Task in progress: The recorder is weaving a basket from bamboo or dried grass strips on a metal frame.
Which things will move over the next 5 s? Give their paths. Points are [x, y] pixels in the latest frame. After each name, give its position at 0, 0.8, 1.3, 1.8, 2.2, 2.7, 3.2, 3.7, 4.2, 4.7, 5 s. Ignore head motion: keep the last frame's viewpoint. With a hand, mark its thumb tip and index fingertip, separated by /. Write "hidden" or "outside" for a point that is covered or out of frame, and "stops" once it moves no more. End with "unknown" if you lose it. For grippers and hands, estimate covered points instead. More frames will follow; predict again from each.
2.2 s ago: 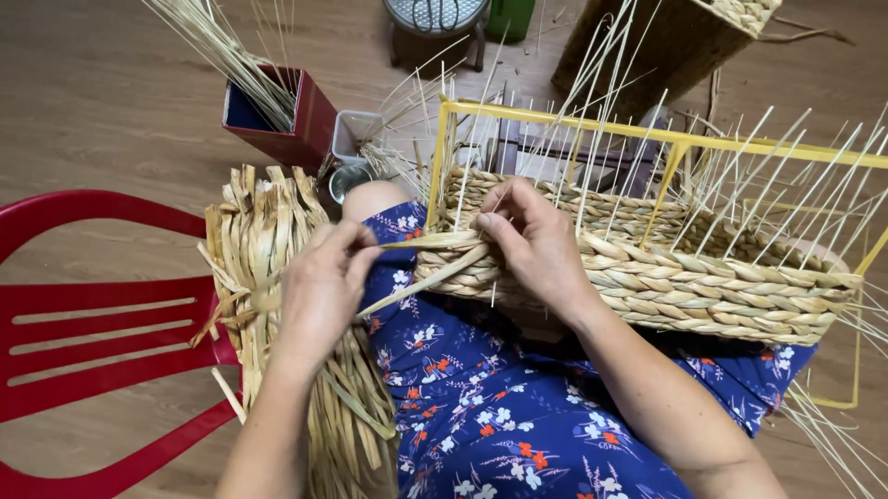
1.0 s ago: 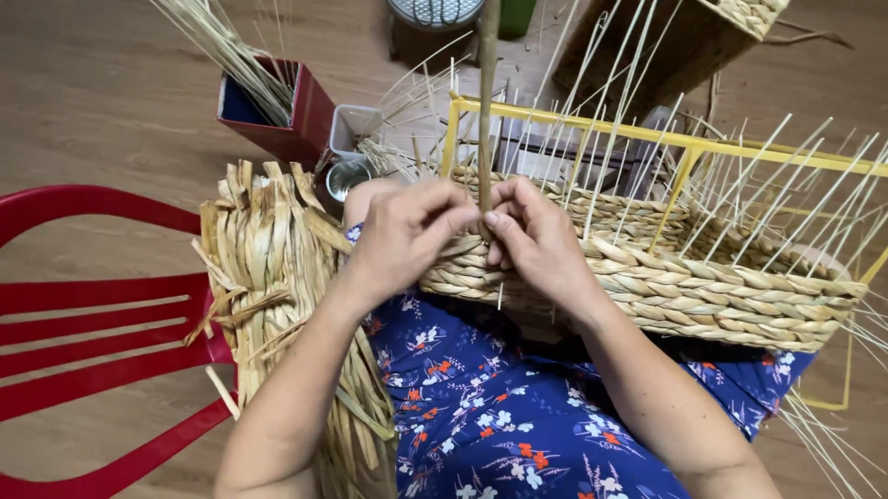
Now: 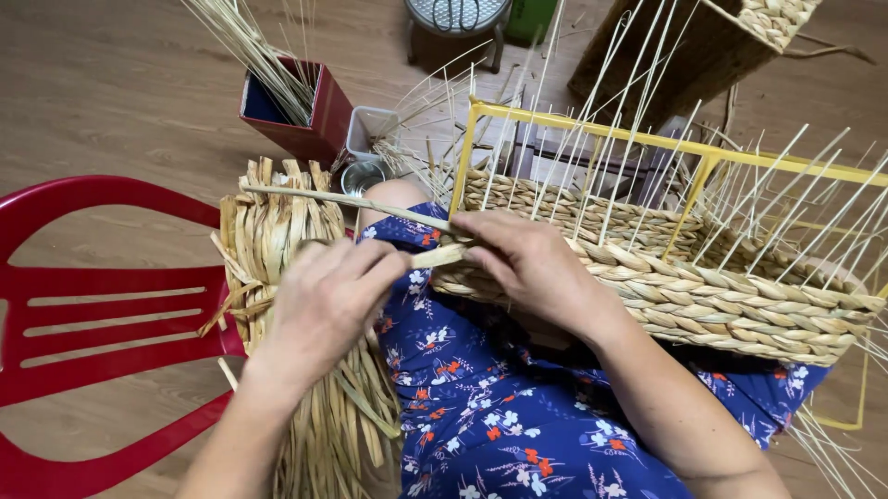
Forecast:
long dried grass strip: [430, 258] [447, 135] [401, 118] [449, 91] [380, 172] [218, 225] [268, 182] [330, 192] [326, 203] [385, 110] [463, 75]
short greenish dried grass strip: [347, 201] [438, 248] [424, 266] [414, 272] [414, 272] [414, 272] [346, 291] [350, 279] [387, 234] [412, 144] [463, 146]
left hand: [393, 281]/[397, 262] [433, 204]/[440, 187] [456, 202]/[477, 185] [421, 195]/[432, 186] [361, 204]/[368, 195] [177, 219]/[223, 218] [442, 302]/[425, 292] [442, 251]/[437, 242] [423, 223]/[428, 223] [438, 217]/[432, 202] [443, 222]/[454, 208]
right hand: [473, 246]/[461, 214] [471, 217]/[484, 192] [459, 231]/[454, 212] [518, 224]/[501, 209] [519, 221]/[502, 210] [511, 229]/[493, 221] [423, 203]/[407, 188] [423, 208]/[424, 200] [399, 225]/[405, 210] [482, 197]/[461, 178] [476, 203]/[471, 166]

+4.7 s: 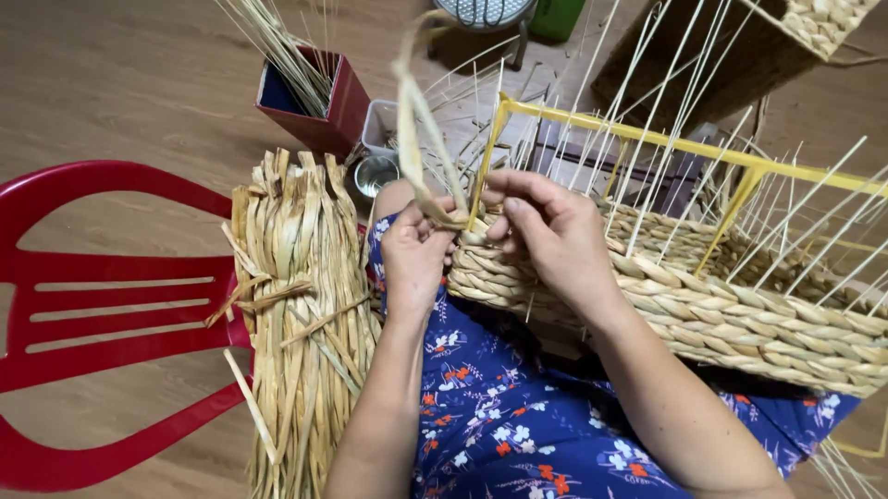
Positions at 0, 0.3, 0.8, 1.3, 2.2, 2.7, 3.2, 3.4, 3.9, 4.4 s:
partly woven basket on yellow metal frame: [673, 274] [682, 279] [680, 280] [681, 281] [691, 285] [692, 290] [685, 286] stops
long dried grass strip: [408, 111] [488, 77] [479, 106] [351, 146] [597, 186] [718, 258] [617, 263] [650, 266] [610, 274] [607, 296]
short greenish dried grass strip: [437, 146] [489, 148] [541, 181] [562, 274] [553, 273] [566, 276] [544, 292] [516, 315] [535, 301] [569, 257]
left hand: [457, 219]/[451, 204] [462, 224]/[473, 210] [449, 201]/[453, 201] [397, 221]/[367, 186] [496, 235]/[497, 222] [487, 229]/[488, 219] [481, 216]/[485, 213] [496, 215]/[493, 206] [506, 220]/[518, 215] [510, 242]/[520, 234]
right hand: [504, 201]/[483, 180] [497, 206]/[492, 169] [521, 214]/[531, 197] [565, 287]/[562, 268] [598, 270]/[584, 242] [714, 248]/[684, 213] [587, 218]/[567, 230] [563, 268]/[533, 263] [580, 273]/[595, 253] [571, 272]/[555, 261]

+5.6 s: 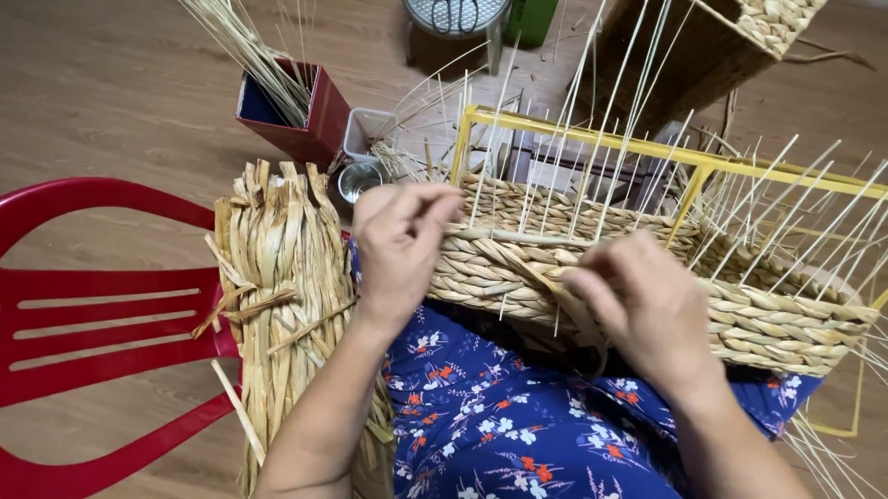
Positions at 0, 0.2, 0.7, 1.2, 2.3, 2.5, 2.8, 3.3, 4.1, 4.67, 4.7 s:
long dried grass strip: [572, 305] [549, 301] [699, 227] [704, 199] [709, 232] [691, 268] [747, 269] [710, 228] [723, 273] [715, 277] [715, 277]
short greenish dried grass strip: [534, 240] [549, 241] [560, 260] [542, 257] [555, 273] [547, 269] [541, 265] [539, 271] [519, 291] [522, 278] [528, 279]
left hand: [461, 197]/[463, 186] [502, 218]/[499, 200] [529, 249]/[520, 242] [500, 239]/[503, 229] [529, 238]/[539, 222] [529, 222]/[531, 228] [494, 211]/[497, 193] [505, 224]/[499, 219] [513, 240]/[520, 232] [521, 228]/[525, 221] [523, 234]/[530, 229]
right hand: [560, 280]/[587, 261] [539, 304]/[554, 285] [844, 259]/[822, 240] [538, 218]/[544, 211] [600, 258]/[614, 218] [615, 277]/[638, 271] [617, 284]/[633, 254] [586, 293]/[569, 278] [573, 263]/[579, 224] [551, 317]/[530, 292] [558, 307]/[542, 287]

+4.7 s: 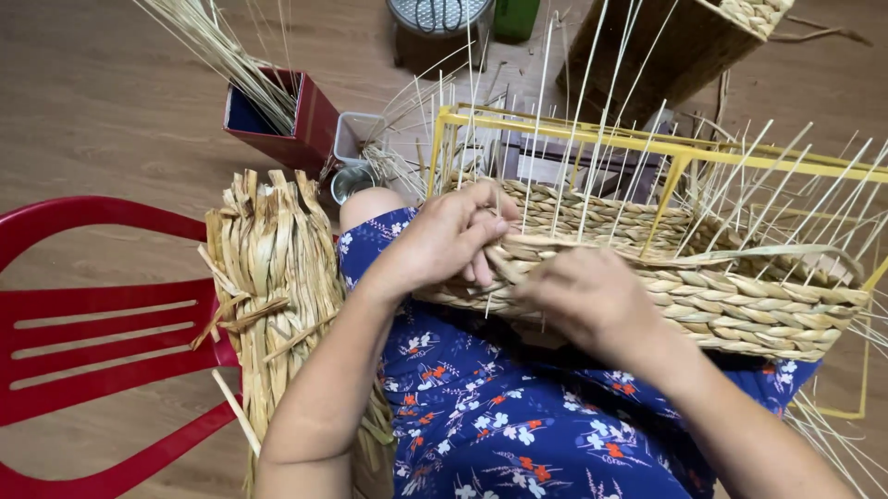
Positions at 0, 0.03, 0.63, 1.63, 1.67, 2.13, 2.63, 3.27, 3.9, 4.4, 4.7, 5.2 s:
partly woven basket on yellow metal frame: [641, 252] [641, 253] [639, 249] [626, 246] [627, 245] [621, 239] [635, 243] [618, 232] [594, 242] [620, 248] stops
long dried grass strip: [701, 258] [701, 259] [701, 269] [674, 359] [683, 359] [702, 353] [670, 345] [674, 344] [666, 332] [666, 332] [666, 332] [809, 353]
short greenish dried grass strip: [508, 270] [513, 271] [519, 249] [523, 254] [523, 254] hidden hidden hidden hidden hidden hidden hidden
wide golden dried grass strip: hidden hidden hidden hidden hidden hidden hidden [274, 236] [511, 266] [748, 349] [741, 316] [729, 265]
left hand: [503, 220]/[508, 214] [506, 227]/[514, 221] [509, 224]/[512, 222] [420, 230]/[426, 207] [418, 229]/[425, 207] [421, 230]/[433, 223] [323, 225]/[323, 220] [275, 203]/[284, 197] [489, 268]/[507, 212] [574, 296]/[583, 258] [505, 221]/[500, 203] [503, 228]/[501, 217]
right hand: [538, 307]/[515, 284] [544, 297]/[526, 278] [528, 255]/[531, 241] [697, 363]/[692, 346] [702, 370]/[694, 348] [847, 294]/[825, 292] [845, 281]/[843, 261] [797, 272]/[807, 262] [750, 299]/[754, 260] [835, 350]/[824, 340] unknown

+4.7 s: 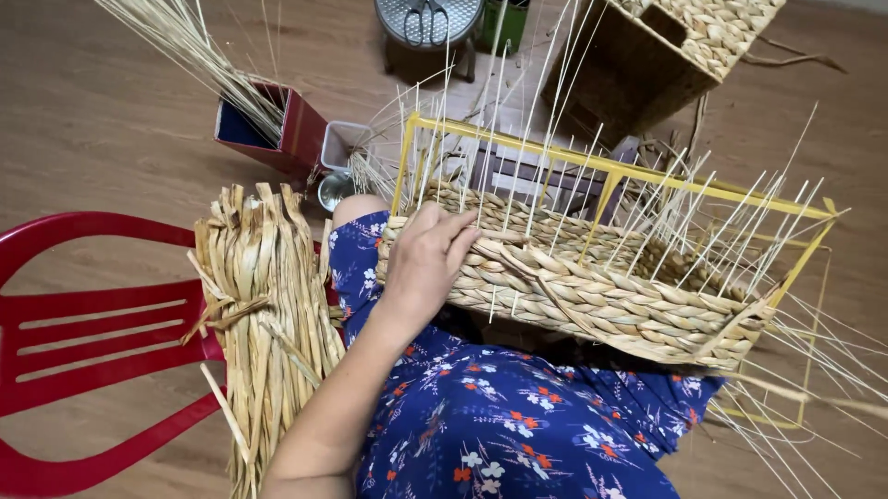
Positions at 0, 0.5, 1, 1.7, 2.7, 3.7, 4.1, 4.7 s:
long dried grass strip: [631, 349] [740, 377] [727, 380] [693, 375] [666, 175] [693, 217] [689, 292] [715, 215]
wide golden dried grass strip: [684, 337] [678, 288] [673, 289] [667, 297] [686, 294] [680, 287] [689, 286] [676, 227]
left hand: [476, 232]/[472, 215] [473, 240]/[470, 229] [467, 263]/[464, 253] [495, 229]/[492, 215] [500, 223]/[502, 228] [523, 216]/[522, 204] [522, 212]/[522, 219] [526, 237]/[518, 229]

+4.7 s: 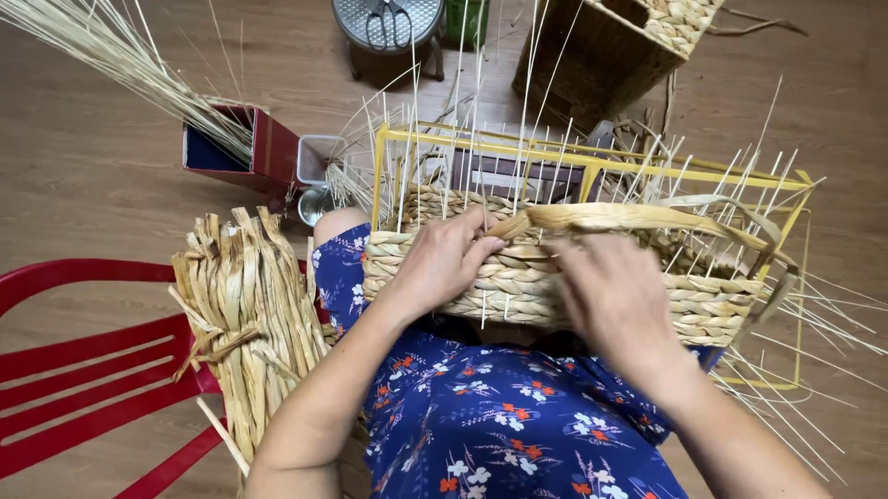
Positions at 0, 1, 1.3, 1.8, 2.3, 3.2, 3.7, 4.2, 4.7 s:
long dried grass strip: [680, 202] [558, 300] [554, 311] [564, 321] [574, 316] [628, 225] [655, 218] [646, 264] [649, 280]
wide golden dried grass strip: [645, 216] [645, 236] [640, 244] [666, 246] [682, 255] [672, 265] [678, 266] [684, 288] [695, 284]
left hand: [499, 240]/[491, 232] [491, 245]/[487, 229] [485, 246]/[489, 236] [509, 243]/[513, 229] [474, 212]/[477, 198] [530, 242]/[517, 239] [514, 235]/[522, 232] [535, 247]/[546, 233] [523, 230]/[529, 206]
right hand: [549, 282]/[554, 261] [546, 272]/[537, 271] [534, 206]/[528, 206] [589, 244]/[591, 201] [580, 278]/[590, 265] [640, 291]/[625, 269] [564, 213]/[556, 210] [594, 263]/[604, 240] [586, 299]/[598, 281]

